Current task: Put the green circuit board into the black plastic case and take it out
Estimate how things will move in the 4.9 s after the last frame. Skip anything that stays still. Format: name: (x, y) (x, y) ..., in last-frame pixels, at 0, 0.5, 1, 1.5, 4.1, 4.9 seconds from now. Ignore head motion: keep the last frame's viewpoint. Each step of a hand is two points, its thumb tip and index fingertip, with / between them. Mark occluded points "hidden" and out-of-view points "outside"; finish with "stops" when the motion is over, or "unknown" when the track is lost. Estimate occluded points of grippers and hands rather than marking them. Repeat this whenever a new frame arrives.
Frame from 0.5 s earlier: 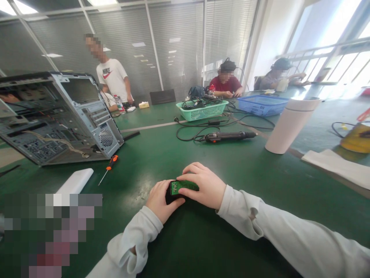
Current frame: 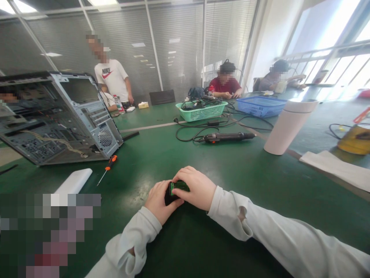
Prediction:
black plastic case: (173, 195) (178, 194) (184, 192) (181, 192) (186, 189) (188, 183)
green circuit board: (180, 187) (179, 178) (190, 170) (189, 174) (337, 188) (337, 188)
left hand: (181, 199)/(176, 185) (181, 200)/(177, 186) (179, 200)/(178, 183) (179, 200)/(177, 183) (179, 199)/(177, 184) (175, 190)/(169, 172)
right hand: (175, 191)/(174, 184) (180, 176)/(177, 171) (196, 156)/(187, 160) (192, 161)/(183, 167) (275, 208)/(268, 179) (200, 189)/(198, 173)

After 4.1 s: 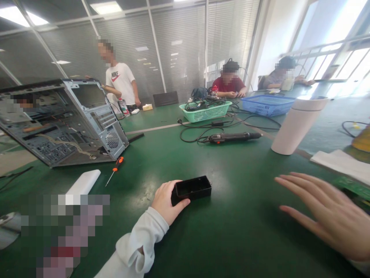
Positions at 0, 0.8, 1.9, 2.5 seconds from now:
black plastic case: (192, 189) (194, 184) (193, 182) (197, 181)
left hand: (185, 199)/(183, 184) (182, 190)/(175, 173) (171, 184)/(176, 172) (170, 188)/(179, 175)
right hand: (285, 210)/(277, 180) (207, 190)/(204, 173) (208, 183)/(207, 166) (212, 173)/(203, 195)

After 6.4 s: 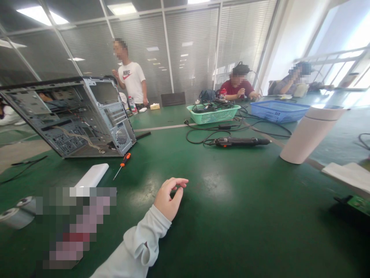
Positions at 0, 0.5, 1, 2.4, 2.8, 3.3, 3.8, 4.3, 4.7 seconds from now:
black plastic case: (353, 212) (353, 212) (270, 191) (200, 184) (202, 184) (200, 194) (198, 191) stops
green circuit board: (360, 205) (360, 205) (267, 187) (197, 181) hidden hidden hidden (194, 188) (195, 188)

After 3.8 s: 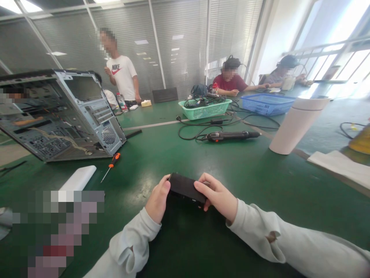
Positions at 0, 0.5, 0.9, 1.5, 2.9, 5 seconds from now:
black plastic case: (187, 190) (187, 190) (188, 190) (177, 192) (184, 189) (189, 187)
green circuit board: hidden (186, 185) (187, 185) (182, 184) (202, 171) hidden
left hand: (169, 179)/(177, 178) (183, 197)/(180, 176) stops
right hand: (192, 183)/(197, 188) (196, 191)/(196, 185) (196, 190)/(192, 177) (176, 191)/(176, 182) (193, 163)/(183, 166) (293, 192)/(296, 166)

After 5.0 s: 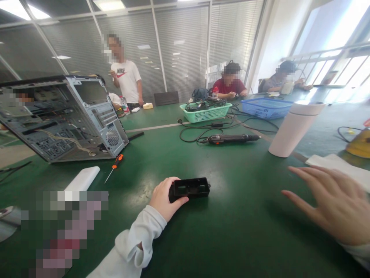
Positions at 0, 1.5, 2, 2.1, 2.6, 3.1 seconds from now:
black plastic case: (190, 188) (191, 177) (192, 182) (192, 182) (189, 186) (195, 180)
left hand: (184, 198)/(181, 183) (175, 187)/(173, 168) (173, 181)/(176, 176) (174, 181)/(176, 178) (167, 178)/(173, 176) (179, 186)/(177, 170)
right hand: (291, 193)/(293, 168) (202, 177)/(205, 164) (204, 177)/(197, 197) (204, 177)/(195, 199) (200, 177)/(196, 198) (201, 188)/(200, 171)

